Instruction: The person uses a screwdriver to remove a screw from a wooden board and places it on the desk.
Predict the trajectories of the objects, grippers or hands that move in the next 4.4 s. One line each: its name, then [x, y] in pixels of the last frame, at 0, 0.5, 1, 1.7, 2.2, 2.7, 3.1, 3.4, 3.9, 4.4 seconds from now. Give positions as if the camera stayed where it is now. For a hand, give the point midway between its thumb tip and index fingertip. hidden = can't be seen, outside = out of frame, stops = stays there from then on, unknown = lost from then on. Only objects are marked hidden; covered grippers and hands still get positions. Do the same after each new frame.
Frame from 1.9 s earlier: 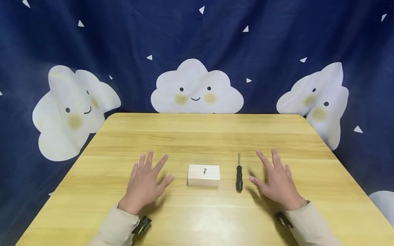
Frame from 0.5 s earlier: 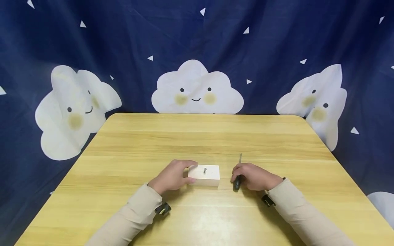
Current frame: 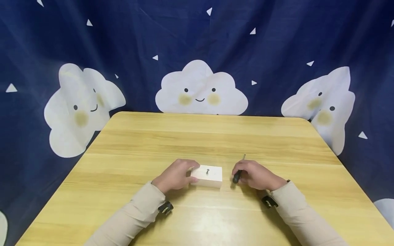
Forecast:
black-handled screwdriver: [239, 172] [239, 165] [243, 155] [243, 152] [243, 148] [239, 145] [236, 144] [233, 143] [228, 142] [224, 143]
left hand: [198, 174] [198, 173] [199, 171] [199, 170] [199, 171] [200, 171] [200, 170] [200, 169] stops
right hand: [234, 179] [236, 167] [240, 156] [243, 148] [246, 140] [247, 134] [243, 132] [240, 131] [234, 130] [229, 130]

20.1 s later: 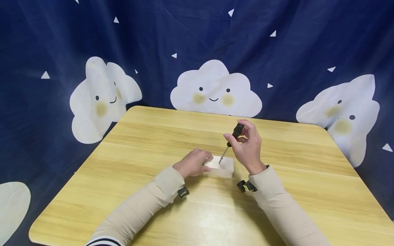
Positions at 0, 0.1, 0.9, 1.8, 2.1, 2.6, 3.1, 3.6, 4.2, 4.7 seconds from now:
black-handled screwdriver: [231, 141] [231, 141] [231, 140] [230, 138] [230, 138] [232, 139] [231, 138] [231, 139] [235, 137] [240, 137]
right hand: [232, 128] [232, 128] [232, 126] [232, 126] [230, 127] [233, 125] [230, 126] [232, 126] [237, 123] [243, 125]

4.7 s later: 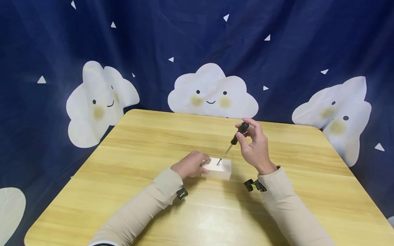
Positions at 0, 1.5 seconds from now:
black-handled screwdriver: [236, 139] [244, 148]
small metal screw: [219, 162] [207, 153]
left hand: [208, 171] [206, 156]
right hand: [239, 126] [246, 148]

